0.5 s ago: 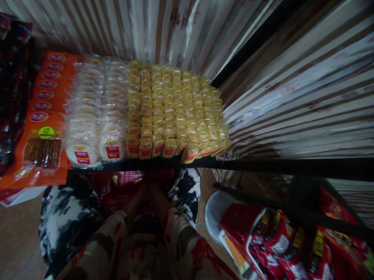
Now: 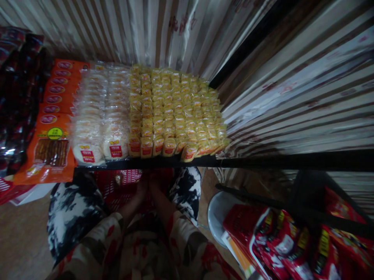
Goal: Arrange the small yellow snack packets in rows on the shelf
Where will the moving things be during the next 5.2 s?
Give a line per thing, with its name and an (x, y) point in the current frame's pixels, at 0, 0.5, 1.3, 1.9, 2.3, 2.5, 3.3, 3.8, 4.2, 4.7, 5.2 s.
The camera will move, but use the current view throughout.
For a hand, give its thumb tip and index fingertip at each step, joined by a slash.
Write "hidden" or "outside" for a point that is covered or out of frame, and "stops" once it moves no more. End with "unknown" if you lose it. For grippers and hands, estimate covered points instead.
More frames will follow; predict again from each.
small yellow snack packet: hidden hidden (211, 279) (216, 265) (232, 255) (237, 225) (234, 192) (233, 185) (235, 185) (238, 182) (239, 188)

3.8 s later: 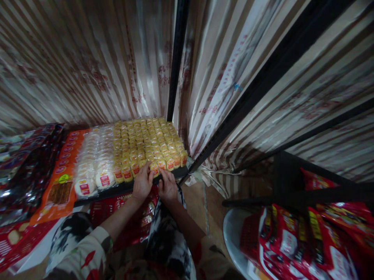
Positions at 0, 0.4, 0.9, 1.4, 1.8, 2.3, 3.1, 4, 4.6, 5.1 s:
left hand: (153, 171)/(152, 163) (153, 171)/(152, 171) (154, 170)/(153, 171) (154, 174)/(150, 172) (153, 176)/(150, 176) (155, 178)/(155, 178) (179, 161)/(181, 159) (179, 157)/(178, 154) (175, 157)/(173, 158) (165, 187)/(169, 186)
right hand: (162, 181)/(160, 168) (162, 183)/(158, 168) (168, 181)/(167, 168) (171, 177)/(174, 163) (173, 177)/(174, 163) (175, 179)/(179, 165) (177, 177)/(182, 164) (176, 176)/(179, 162) (177, 178)/(177, 163) (174, 182)/(171, 170)

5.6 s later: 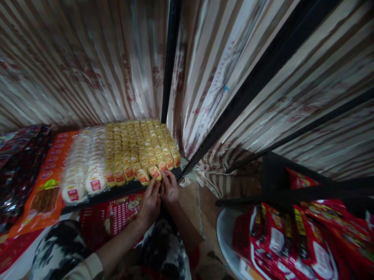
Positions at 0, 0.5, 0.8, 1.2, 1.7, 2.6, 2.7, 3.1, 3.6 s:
small yellow snack packet: (143, 178) (143, 178) (143, 178) (143, 178) (145, 175) (146, 170) stops
left hand: (158, 194)/(161, 182) (159, 194)/(162, 181) (159, 191)/(161, 177) (156, 192)/(158, 177) (144, 190)/(147, 176) (145, 189)/(148, 175) stops
right hand: (163, 182)/(162, 171) (165, 181)/(163, 171) (161, 179)/(158, 170) (158, 174)/(157, 169) (158, 174)/(158, 169) (151, 179)/(149, 173) (149, 179)/(147, 173) stops

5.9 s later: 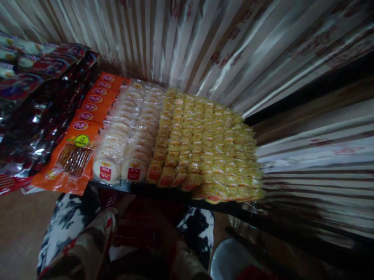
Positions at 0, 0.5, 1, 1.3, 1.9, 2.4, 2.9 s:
small yellow snack packet: hidden (144, 200) (141, 208) (140, 217) (156, 205) (176, 190) (176, 187)

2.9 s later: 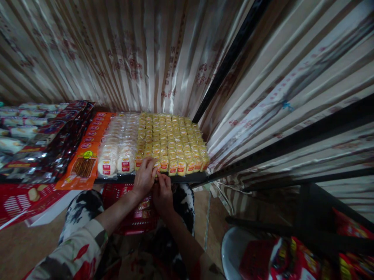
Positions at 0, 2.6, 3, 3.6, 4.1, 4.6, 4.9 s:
small yellow snack packet: hidden hidden hidden (135, 200) (135, 183) (144, 170) (147, 168)

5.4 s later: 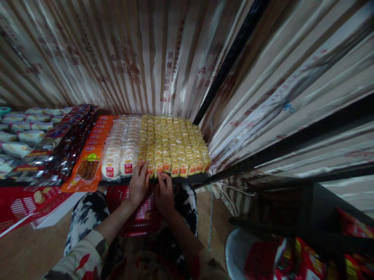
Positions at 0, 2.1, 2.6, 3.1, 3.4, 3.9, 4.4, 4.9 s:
small yellow snack packet: hidden hidden hidden (142, 201) (148, 197) (163, 179) (167, 173) (167, 171)

